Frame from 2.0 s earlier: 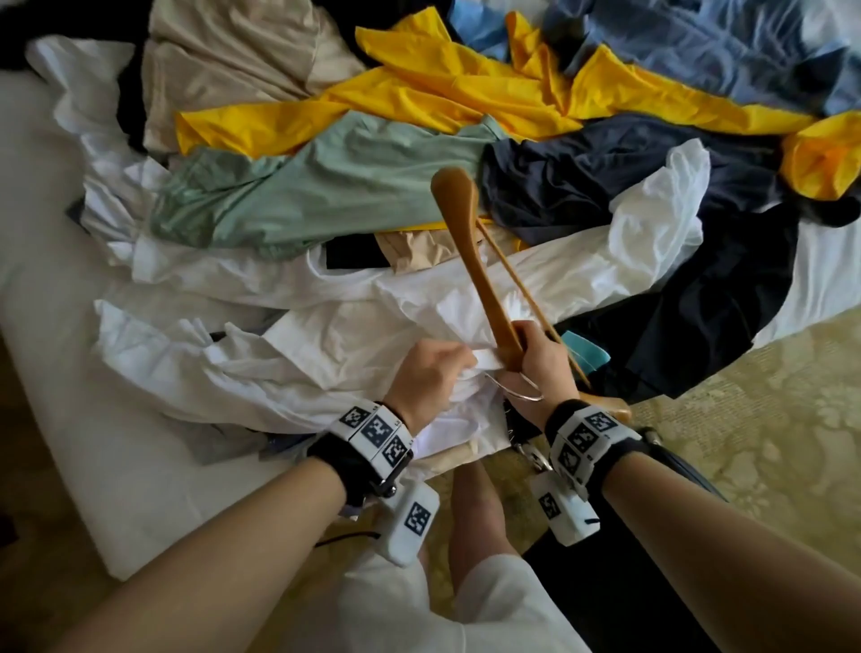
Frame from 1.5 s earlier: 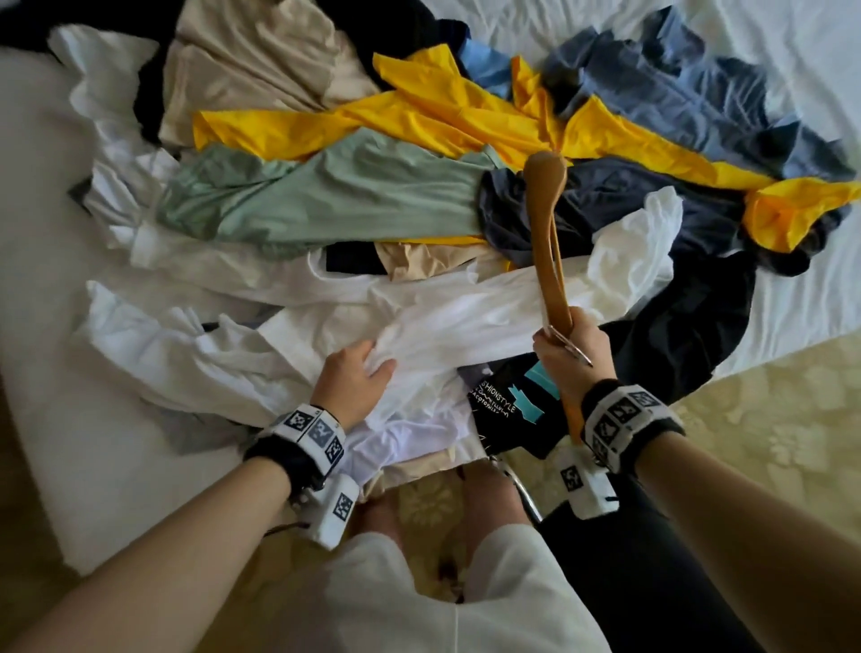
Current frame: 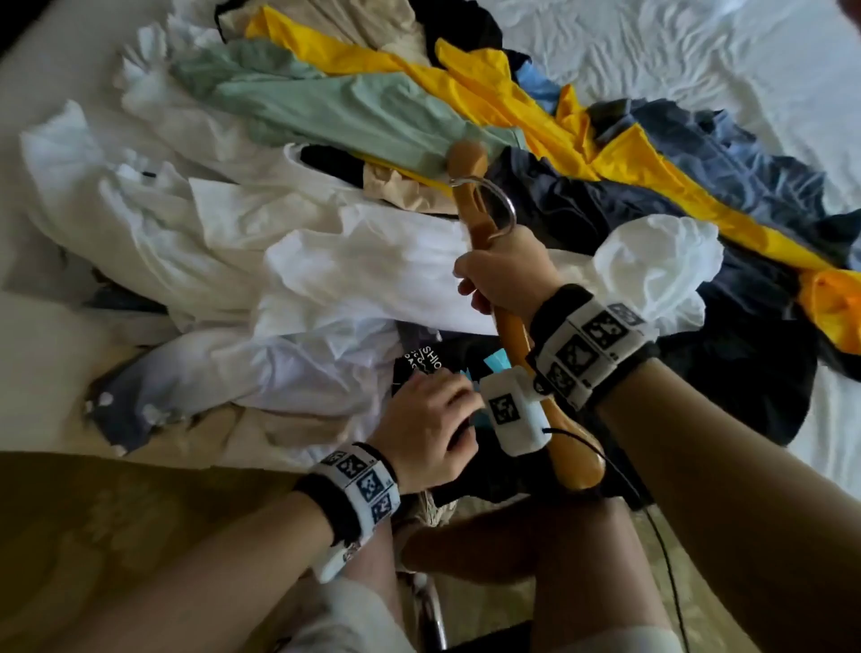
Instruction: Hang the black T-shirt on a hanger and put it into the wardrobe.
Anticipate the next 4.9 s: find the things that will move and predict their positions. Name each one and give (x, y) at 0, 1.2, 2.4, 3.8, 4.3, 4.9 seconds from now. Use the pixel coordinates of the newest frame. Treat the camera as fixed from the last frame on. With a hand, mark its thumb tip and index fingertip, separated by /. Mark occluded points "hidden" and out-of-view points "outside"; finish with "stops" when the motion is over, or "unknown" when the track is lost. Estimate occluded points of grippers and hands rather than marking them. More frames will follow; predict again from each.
thick wooden hanger: (500, 289) outside (787, 358) outside outside outside
black T-shirt: (646, 397) (608, 384) (494, 385) (568, 347) (553, 388) (532, 389)
left hand: (471, 426)/(475, 411) (707, 316)/(715, 312) (679, 351)/(676, 346) (591, 205)/(621, 174) outside unknown
right hand: (464, 268)/(466, 274) (844, 315)/(852, 278) (757, 393)/(754, 380) outside outside (829, 262)/(844, 220)

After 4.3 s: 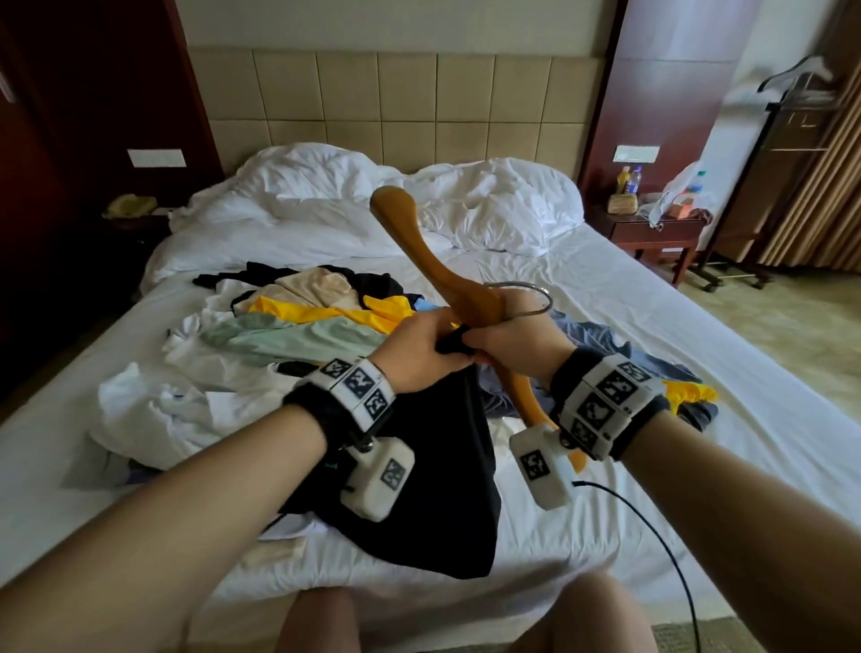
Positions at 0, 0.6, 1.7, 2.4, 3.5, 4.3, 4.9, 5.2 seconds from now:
thick wooden hanger: (478, 306) (462, 328) (533, 291) (441, 353) (544, 269) (529, 192) (453, 288) (499, 288)
black T-shirt: (424, 464) (394, 450) (406, 450) (358, 435) (349, 425) (373, 449) (373, 437) (393, 436)
left hand: (477, 363)/(481, 333) (454, 278)/(450, 281) (378, 335)/(385, 329) (369, 245)/(366, 237) (247, 277)/(219, 280) (347, 324)/(324, 318) (322, 288)/(304, 287) (266, 302)/(262, 309)
right hand: (469, 339)/(461, 322) (443, 358)/(443, 346) (512, 321)/(515, 317) (429, 399)/(419, 370) (533, 309)/(520, 281) (488, 240)/(481, 203) (431, 329)/(425, 328) (484, 252)/(484, 314)

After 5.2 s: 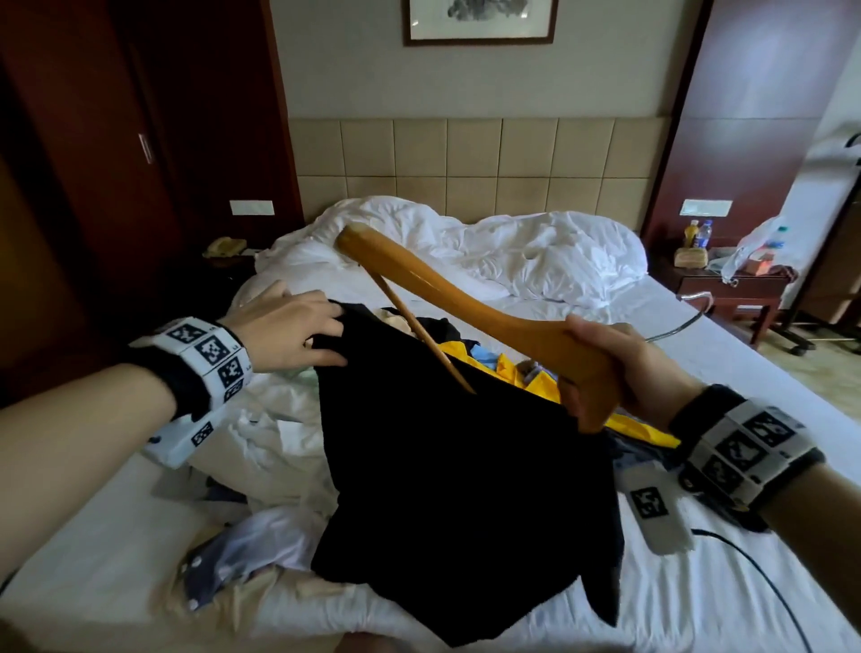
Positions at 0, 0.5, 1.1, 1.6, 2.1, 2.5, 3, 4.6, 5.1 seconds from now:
thick wooden hanger: (572, 353) (574, 390) (568, 306) (508, 249) (477, 247) (475, 254) (525, 264) (386, 241) (382, 245)
black T-shirt: (457, 485) (471, 500) (489, 488) (491, 466) (465, 458) (475, 469) (481, 482) (444, 462) (409, 443)
left hand: (356, 350)/(346, 353) (349, 355)/(344, 352) (487, 338)/(466, 302) (466, 288)/(437, 304) (440, 287)/(414, 301) (437, 290)/(408, 307) (418, 347)/(412, 323) (398, 280)/(380, 266) unknown
right hand: (559, 319)/(554, 375) (543, 364)/(564, 413) (527, 268)/(540, 308) (548, 327)/(570, 334) (573, 319)/(586, 310) (542, 319)/(550, 287) (538, 308)/(549, 295) (605, 449)/(604, 417) (660, 483)/(669, 489)

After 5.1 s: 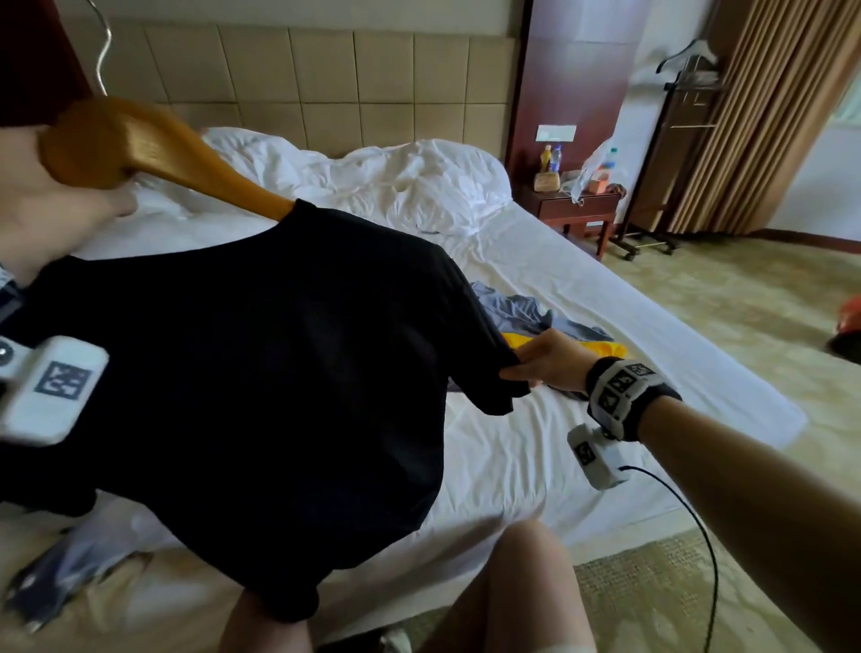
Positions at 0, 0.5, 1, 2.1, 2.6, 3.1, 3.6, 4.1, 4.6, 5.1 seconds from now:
thick wooden hanger: (155, 159) (156, 166) (262, 180) (257, 182) (111, 204) outside hidden hidden hidden hidden
black T-shirt: (262, 390) (290, 409) (316, 421) (318, 418) (251, 433) outside hidden hidden hidden hidden
right hand: (504, 376)/(511, 380) (472, 303)/(461, 279) (298, 222)/(302, 192) (292, 218)/(289, 182) (140, 232)/(138, 205) outside unknown

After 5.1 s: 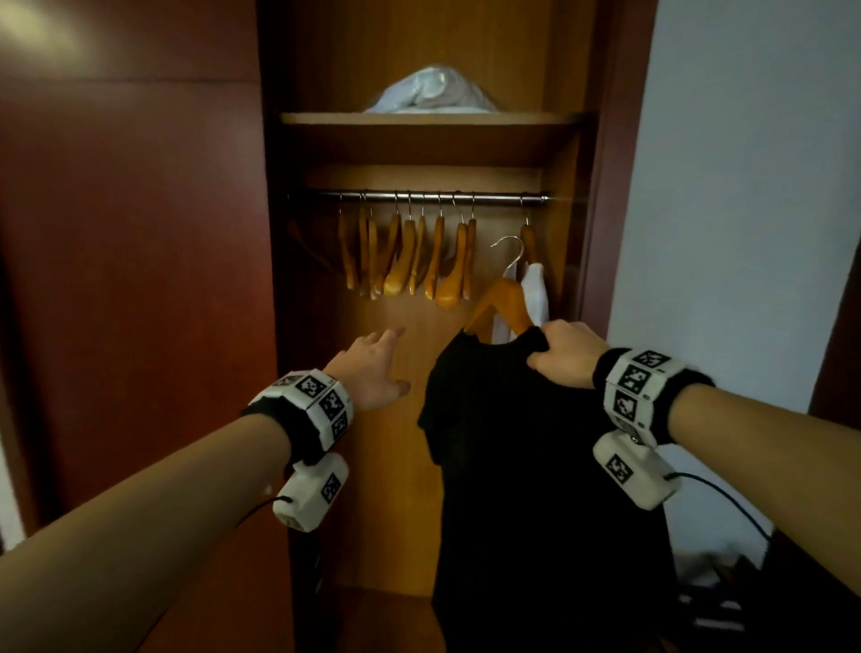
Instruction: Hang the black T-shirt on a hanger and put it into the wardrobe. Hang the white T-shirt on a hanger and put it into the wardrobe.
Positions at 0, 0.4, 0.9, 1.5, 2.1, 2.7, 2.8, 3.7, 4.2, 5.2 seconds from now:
thick wooden hanger: (503, 299) (500, 243) (502, 229) (491, 235) (491, 235) (491, 235) (491, 235) hidden hidden hidden
black T-shirt: (538, 491) (526, 391) (522, 354) (496, 368) (496, 368) (496, 368) (496, 368) (496, 368) hidden hidden
slim wooden hanger: (471, 249) (471, 249) (471, 249) (471, 249) (473, 236) (482, 250) (487, 259) (794, 553) hidden hidden
left hand: (409, 382)/(399, 320) (405, 327)/(400, 282) (438, 306)/(439, 263) (460, 308)/(459, 269) (453, 301)/(450, 269) (459, 295)/(461, 270) (468, 305)/(471, 269) outside unknown
right hand: (526, 355)/(539, 353) (505, 279)/(515, 280) (499, 258)/(507, 260) (454, 255)/(465, 261) (469, 271)/(481, 274) (482, 299)/(491, 304) (490, 313)/(499, 319) outside unknown

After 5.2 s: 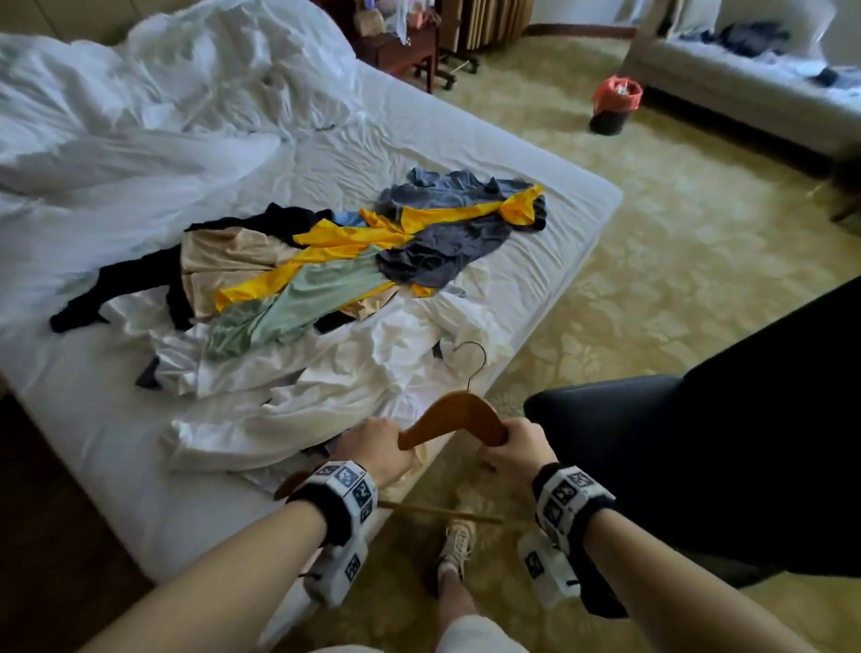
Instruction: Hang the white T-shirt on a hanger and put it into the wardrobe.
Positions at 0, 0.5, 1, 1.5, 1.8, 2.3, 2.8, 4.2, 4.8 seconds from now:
white T-shirt: (357, 370) (357, 370) (357, 370) (410, 359) (413, 347) (406, 332) (402, 342) (392, 349) (391, 297)
slim wooden hanger: (460, 412) (472, 328) (489, 256) (478, 315) (485, 293) (449, 272) (430, 287) (419, 278) (406, 219)
left hand: (417, 446)/(401, 454) (433, 355)/(422, 366) (446, 311)/(449, 280) (470, 338)/(464, 340) (460, 311)/(460, 313) (398, 256)/(395, 259) (395, 279)/(398, 274) (377, 343)/(381, 325) (396, 245)/(398, 243)
right hand: (479, 445)/(484, 452) (475, 354)/(483, 349) (479, 254)/(479, 275) (475, 334)/(482, 321) (474, 306)/(482, 299) (443, 286)/(446, 282) (433, 302)/(428, 293) (418, 292)/(411, 280) (405, 251)/(386, 231)

